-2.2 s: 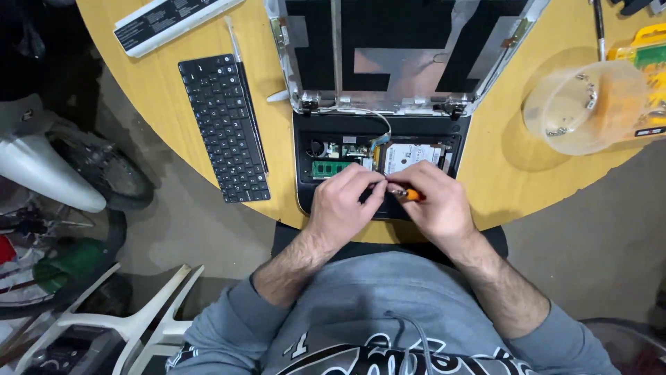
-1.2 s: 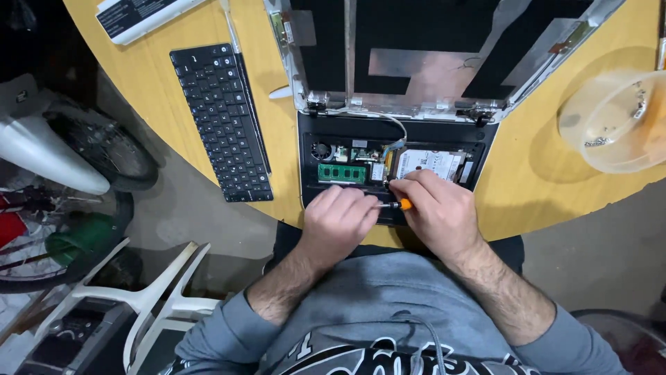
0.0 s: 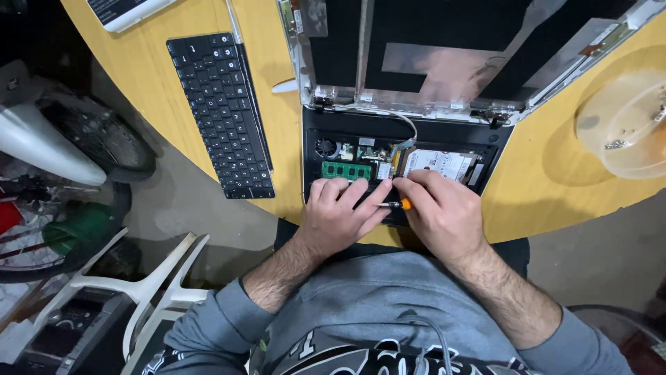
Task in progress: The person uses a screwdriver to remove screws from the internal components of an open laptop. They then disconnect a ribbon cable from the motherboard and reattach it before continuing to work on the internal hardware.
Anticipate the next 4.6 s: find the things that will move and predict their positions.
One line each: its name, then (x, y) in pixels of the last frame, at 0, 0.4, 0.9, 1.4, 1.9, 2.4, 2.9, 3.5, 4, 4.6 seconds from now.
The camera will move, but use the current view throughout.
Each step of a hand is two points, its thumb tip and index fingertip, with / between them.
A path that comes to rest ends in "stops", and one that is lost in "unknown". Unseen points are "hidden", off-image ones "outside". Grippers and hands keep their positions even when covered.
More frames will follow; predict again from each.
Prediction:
orange and red screwdriver: (406, 204) (404, 201) (406, 202) (405, 200) (413, 203) (429, 205) (431, 188) (417, 175) (405, 175) (412, 173)
grey display cable with blue tape: (406, 120) (406, 120) (406, 120) (406, 120) (406, 120) (404, 124) (396, 129) (380, 133) (388, 127) (391, 124)
left hand: (388, 208)/(391, 183) (389, 209)/(392, 180) (393, 212)/(392, 180) (388, 211)/(390, 179) (388, 201)/(382, 178) (382, 166)/(383, 163) (392, 170)/(401, 171) (378, 178)/(380, 176) (375, 175)/(372, 168) (382, 176)/(372, 171)
right hand: (400, 191)/(398, 181) (402, 194)/(399, 183) (401, 194)/(399, 182) (402, 193)/(400, 183) (404, 190)/(403, 185) (413, 185)/(409, 184) (406, 176)/(403, 167) (411, 180)/(412, 166) (394, 176)/(386, 165) (400, 178)/(396, 174)

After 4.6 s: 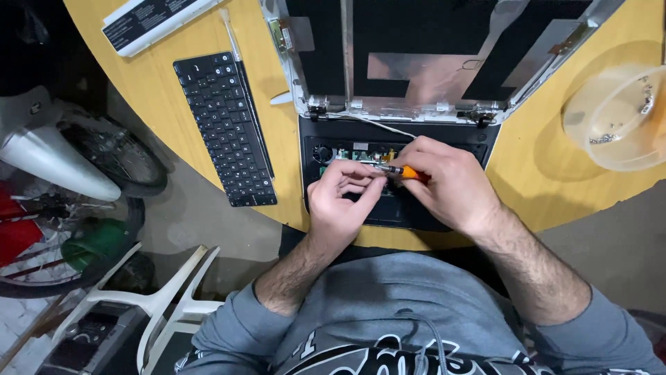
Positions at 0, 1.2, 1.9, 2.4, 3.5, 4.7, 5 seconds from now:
left hand: (380, 177)/(370, 172) (381, 172)/(382, 180) (385, 189)/(383, 177) (392, 174)/(390, 169) (388, 175)/(387, 170) (393, 195)/(385, 177) (395, 196)/(386, 177)
right hand: (398, 179)/(394, 175) (392, 168)/(397, 166) (388, 166)/(403, 166) (390, 164)/(408, 164) (390, 167)/(404, 165) (391, 161)/(400, 163) (395, 160)/(401, 160)

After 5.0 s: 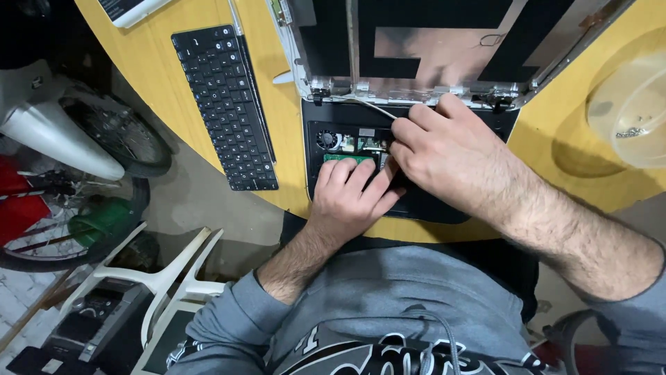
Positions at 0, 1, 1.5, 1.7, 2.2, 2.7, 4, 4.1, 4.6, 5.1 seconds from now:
left hand: (402, 185)/(394, 164) (404, 202)/(396, 165) (393, 195)/(394, 161) (393, 195)/(394, 162) (395, 195)/(396, 162) (395, 193)/(396, 159) (388, 188)/(393, 163) (387, 187)/(392, 162) (387, 189)/(396, 161) (395, 198)/(396, 162)
right hand: (404, 147)/(411, 147) (407, 154)/(410, 151) (406, 150)/(414, 151) (404, 149)/(414, 151) (404, 147)/(414, 152) (403, 150)/(414, 151) (399, 150)/(416, 152) (401, 151)/(416, 152) (413, 154)/(418, 155) (465, 191)/(464, 187)

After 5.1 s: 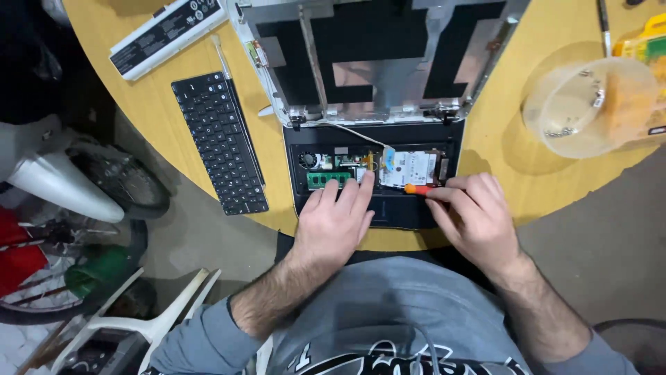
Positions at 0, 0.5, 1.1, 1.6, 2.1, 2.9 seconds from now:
orange and red screwdriver: (415, 190) (418, 193) (433, 222) (483, 189) (475, 186) (475, 186)
left hand: (372, 210)/(369, 177) (364, 212)/(356, 180) (339, 239)/(334, 243) (335, 241)/(327, 246) (331, 221)/(320, 199) (345, 213)/(328, 187)
right hand: (432, 197)/(430, 194) (426, 196)/(429, 188) (433, 230)/(429, 211) (473, 195)/(484, 182) (436, 217)/(444, 200) (404, 226)/(406, 198)

